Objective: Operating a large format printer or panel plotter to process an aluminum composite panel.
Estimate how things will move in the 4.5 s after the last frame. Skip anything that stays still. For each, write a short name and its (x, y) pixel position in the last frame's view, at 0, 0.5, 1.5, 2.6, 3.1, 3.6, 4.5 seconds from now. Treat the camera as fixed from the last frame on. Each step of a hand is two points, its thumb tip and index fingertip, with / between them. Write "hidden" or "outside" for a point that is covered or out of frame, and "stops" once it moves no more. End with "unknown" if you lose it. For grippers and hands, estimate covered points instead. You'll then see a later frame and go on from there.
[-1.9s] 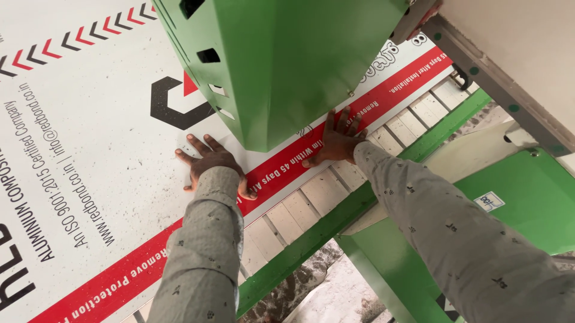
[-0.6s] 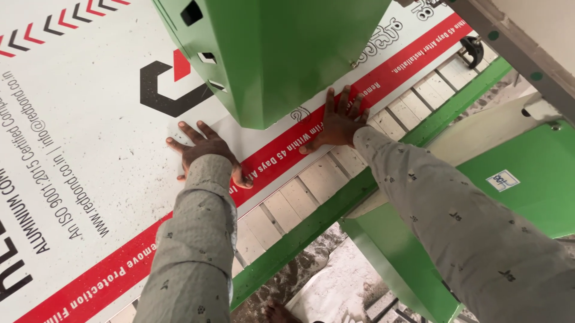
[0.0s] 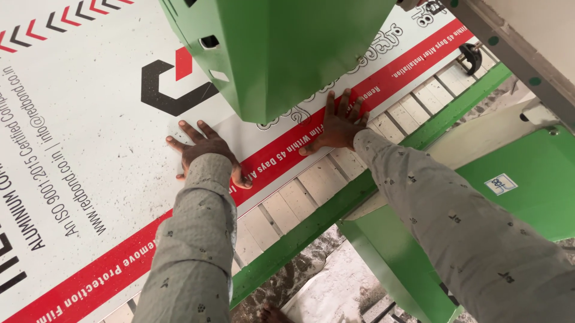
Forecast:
left hand: (251, 189)/(197, 123) (251, 188)/(198, 122) (250, 189)/(211, 120) (256, 184)/(215, 127) (253, 199)/(227, 131) (256, 197)/(229, 128) (259, 199)/(230, 129)
right hand: (305, 155)/(333, 93) (304, 154)/(334, 93) (312, 151)/(342, 89) (297, 151)/(328, 109) (295, 160)/(329, 103) (294, 156)/(325, 108) (303, 169)/(326, 109)

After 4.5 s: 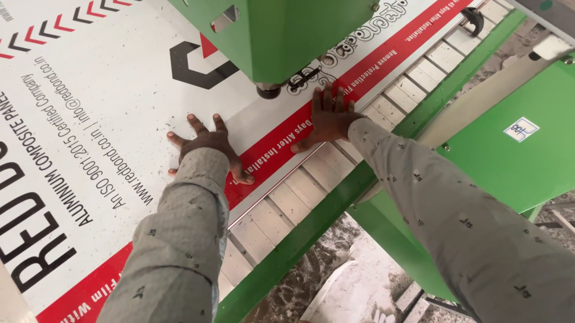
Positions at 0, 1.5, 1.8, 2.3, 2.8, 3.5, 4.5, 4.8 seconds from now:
left hand: (250, 185)/(218, 115) (251, 184)/(218, 115) (252, 186)/(219, 116) (250, 187)/(221, 115) (260, 195)/(229, 121) (259, 197)/(230, 120) (257, 196)/(228, 121) (261, 198)/(229, 122)
right hand: (296, 153)/(319, 91) (295, 149)/(319, 93) (295, 150)/(321, 94) (296, 152)/(323, 96) (305, 157)/(333, 103) (308, 157)/(334, 105) (302, 160)/(331, 105) (309, 159)/(335, 104)

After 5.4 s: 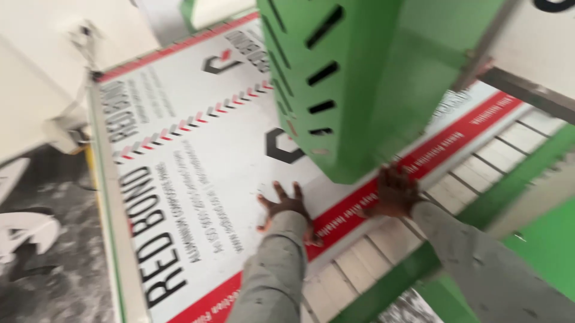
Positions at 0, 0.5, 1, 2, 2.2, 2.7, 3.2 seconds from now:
left hand: (324, 248)/(295, 181) (318, 246)/(293, 180) (316, 246)/(290, 180) (311, 234)/(284, 168) (309, 229)/(284, 168) (314, 230)/(283, 172) (315, 231)/(289, 169)
right hand: (363, 216)/(386, 169) (356, 216)/(379, 167) (354, 221)/(379, 167) (355, 210)/(372, 160) (354, 206)/(374, 161) (348, 203)/(371, 153) (349, 209)/(375, 155)

